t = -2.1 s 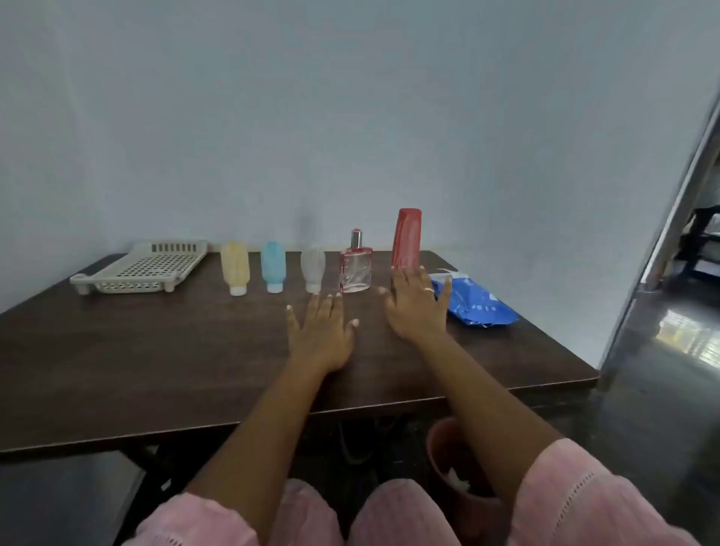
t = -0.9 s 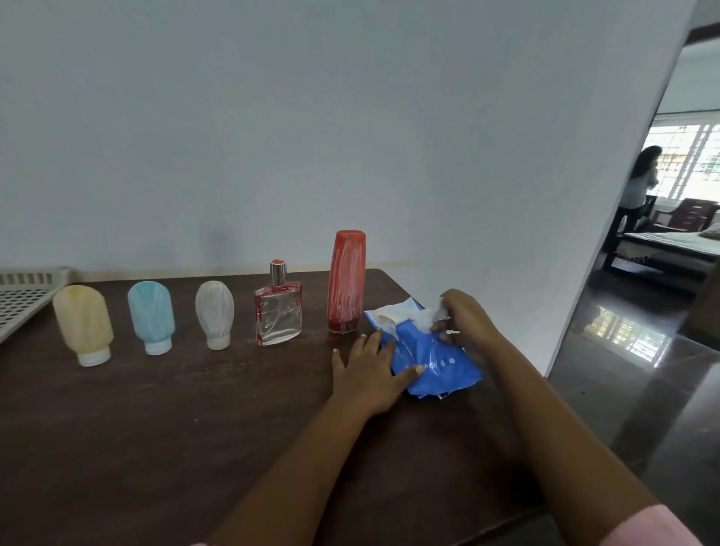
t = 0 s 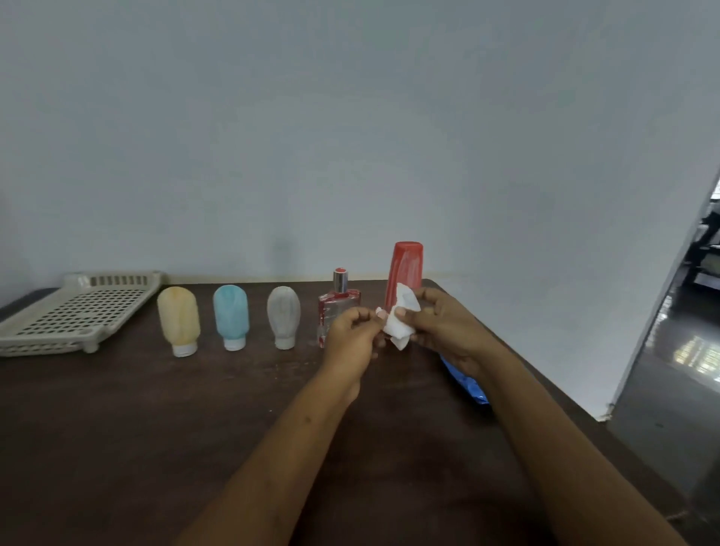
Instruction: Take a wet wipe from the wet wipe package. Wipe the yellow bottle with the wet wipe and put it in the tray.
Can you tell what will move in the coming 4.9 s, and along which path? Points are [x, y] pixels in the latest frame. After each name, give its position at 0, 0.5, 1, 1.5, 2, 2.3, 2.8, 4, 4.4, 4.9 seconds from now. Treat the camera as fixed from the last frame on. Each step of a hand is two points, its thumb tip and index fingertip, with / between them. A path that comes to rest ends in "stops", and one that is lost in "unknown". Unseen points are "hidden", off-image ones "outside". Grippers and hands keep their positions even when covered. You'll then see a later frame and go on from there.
yellow bottle with white cap: [179, 320] [179, 320] [179, 320] [175, 319] [237, 357] [227, 360] [226, 362] [233, 367] stops
white wet wipe: [398, 316] [259, 329] [268, 347] [263, 347] [267, 372] [260, 383] [264, 386] [259, 379] [257, 386] [252, 380]
left hand: [382, 311]/[385, 321] [250, 318]/[244, 312] [171, 341]/[133, 318] [195, 345]/[131, 307] [260, 390]/[231, 347] [258, 381]/[242, 357] [240, 405]/[244, 362] [257, 407]/[257, 365] [258, 403]/[260, 368] [259, 401]/[260, 377]
right hand: [395, 309]/[395, 301] [260, 327]/[254, 302] [268, 346]/[252, 339] [266, 347]/[252, 335] [264, 368]/[269, 360] [257, 378]/[251, 368] [258, 381]/[253, 366] [259, 377]/[250, 368] [262, 385]/[247, 377] [259, 380]/[246, 372]

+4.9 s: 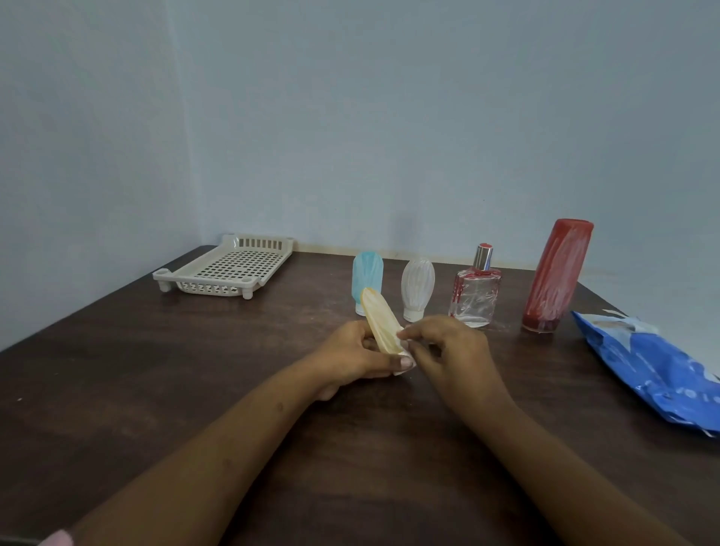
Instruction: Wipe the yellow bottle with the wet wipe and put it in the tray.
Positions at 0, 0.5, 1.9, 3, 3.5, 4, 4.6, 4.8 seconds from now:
yellow bottle with white cap: [384, 325] [384, 324] [385, 333] [395, 336] stops
white wet wipe: [405, 343] hidden [421, 345] [422, 348] [421, 334] [426, 335] [425, 334] [418, 333]
left hand: [409, 366]/[409, 343] [405, 370]/[405, 343] [401, 383]/[406, 346] stops
right hand: [411, 345]/[400, 334] [398, 358]/[389, 353] [412, 339]/[407, 335] [421, 335]/[414, 332] [417, 327]/[411, 324] [422, 328]/[416, 325] [425, 326]/[417, 323] [418, 327]/[410, 323]

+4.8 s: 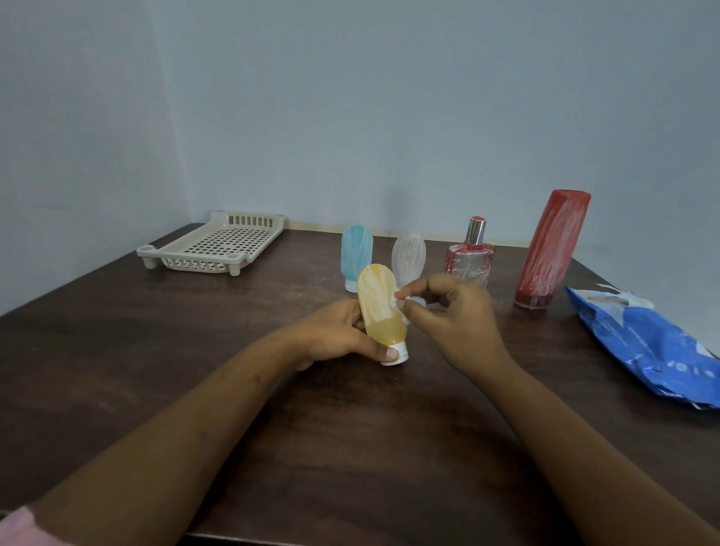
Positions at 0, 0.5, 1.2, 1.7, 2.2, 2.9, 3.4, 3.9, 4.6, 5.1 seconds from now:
white wet wipe: [405, 306] [409, 306] [407, 305] [383, 315] [394, 307] [391, 319] [400, 297] [404, 305] [409, 296] [410, 279]
left hand: [393, 357]/[402, 327] [394, 354]/[404, 327] [400, 351]/[403, 331] [393, 349]/[395, 338] [402, 349]/[400, 342] [401, 350]/[393, 340] [398, 357]/[401, 334] [396, 359]/[402, 331] stops
right hand: [405, 300]/[397, 296] [406, 302]/[397, 298] [403, 302]/[392, 300] [380, 317]/[383, 303] [389, 309]/[398, 291] [387, 317]/[389, 301] [396, 297]/[405, 283] [398, 301]/[411, 291] [413, 288]/[402, 279] [417, 275]/[406, 264]

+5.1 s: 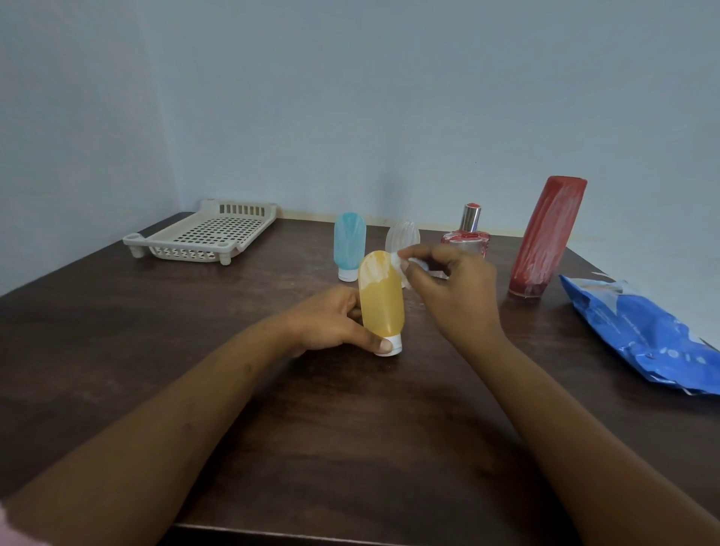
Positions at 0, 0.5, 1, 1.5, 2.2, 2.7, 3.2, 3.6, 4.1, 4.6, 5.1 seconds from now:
white wet wipe: [403, 266] [391, 260] [390, 271] [389, 258] [392, 269] [382, 264] [373, 272] [381, 266] [380, 275] [387, 274] [397, 265]
left hand: [390, 347]/[398, 317] [387, 343]/[392, 316] [383, 344]/[391, 324] [385, 344]/[392, 324] [386, 343]/[389, 324] [391, 344]/[390, 330] [394, 338]/[392, 331] [393, 342]/[393, 335] stops
right hand: [410, 262]/[400, 251] [393, 254]/[383, 243] [395, 265]/[383, 254] [396, 250]/[381, 240] [396, 261]/[384, 253] [387, 260]/[373, 251] [384, 265]/[370, 258] [391, 259]/[376, 255] [391, 268]/[376, 268] [396, 268]/[383, 266] [406, 258]/[391, 253]

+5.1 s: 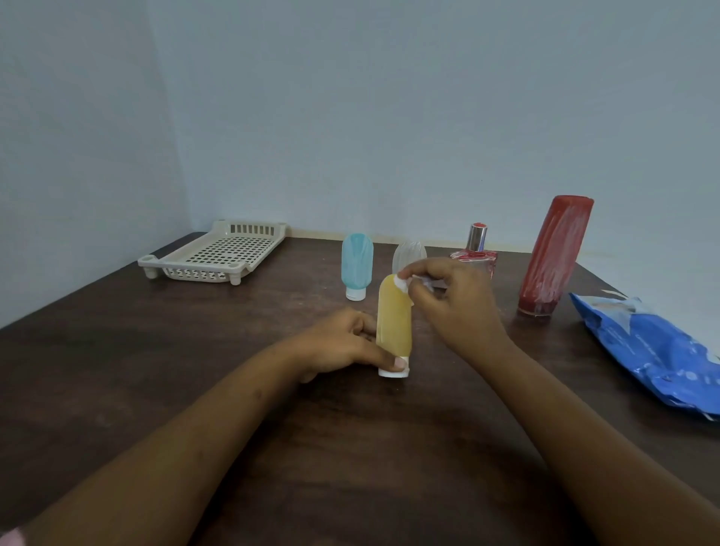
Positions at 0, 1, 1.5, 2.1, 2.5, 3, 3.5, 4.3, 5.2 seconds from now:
yellow bottle with white cap: [394, 323] [387, 322] [381, 319] [360, 291] [353, 283] [343, 263] [340, 255] [345, 265] [359, 289]
white wet wipe: [404, 285] [387, 292] [406, 296] [399, 318] [383, 311] [394, 301] [382, 313] [393, 299] [403, 293]
left hand: [401, 365]/[405, 353] [396, 369]/[396, 348] [391, 367]/[394, 347] [388, 338]/[381, 313] [376, 317]/[377, 308] [365, 309]/[370, 285] [381, 297]/[378, 275] [376, 308]/[370, 282] [373, 332]/[344, 310]
right hand: [413, 278]/[398, 273] [389, 289]/[382, 282] [401, 286]/[397, 281] [391, 305]/[389, 302] [378, 306]/[372, 302] [385, 289]/[381, 285] [379, 299]/[368, 284] [399, 285]/[397, 277] [409, 279]/[408, 268]

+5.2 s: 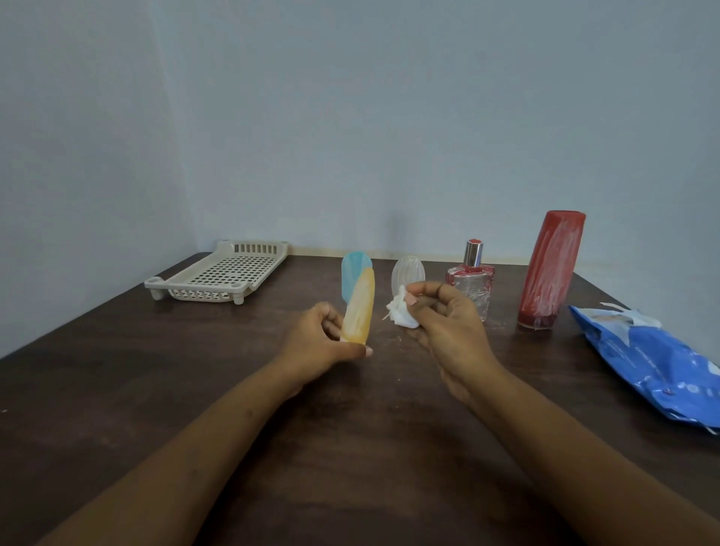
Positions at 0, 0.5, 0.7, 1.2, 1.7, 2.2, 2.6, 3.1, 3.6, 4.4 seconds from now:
yellow bottle with white cap: [359, 307] [371, 313] [367, 310] [358, 303] [355, 305] [366, 306] [366, 310] [369, 312] [371, 310] [376, 310]
white wet wipe: [402, 311] [399, 330] [395, 329] [390, 323] [384, 324] [404, 326] [400, 328] [395, 330] [394, 324] [390, 329]
left hand: [373, 350]/[345, 328] [389, 353]/[351, 328] [395, 351]/[354, 323] [392, 325]/[337, 285] [408, 333]/[339, 280] [387, 360]/[364, 293] [386, 355]/[375, 302] [387, 354]/[383, 308] [389, 350]/[384, 303] [397, 352]/[352, 296]
right hand: [407, 298]/[406, 287] [399, 313]/[401, 291] [397, 313]/[396, 293] [386, 314]/[393, 301] [375, 329]/[384, 319] [395, 322]/[402, 312] [392, 323]/[391, 310] [394, 320]/[387, 313] [399, 317]/[388, 311] [387, 329]/[380, 323]

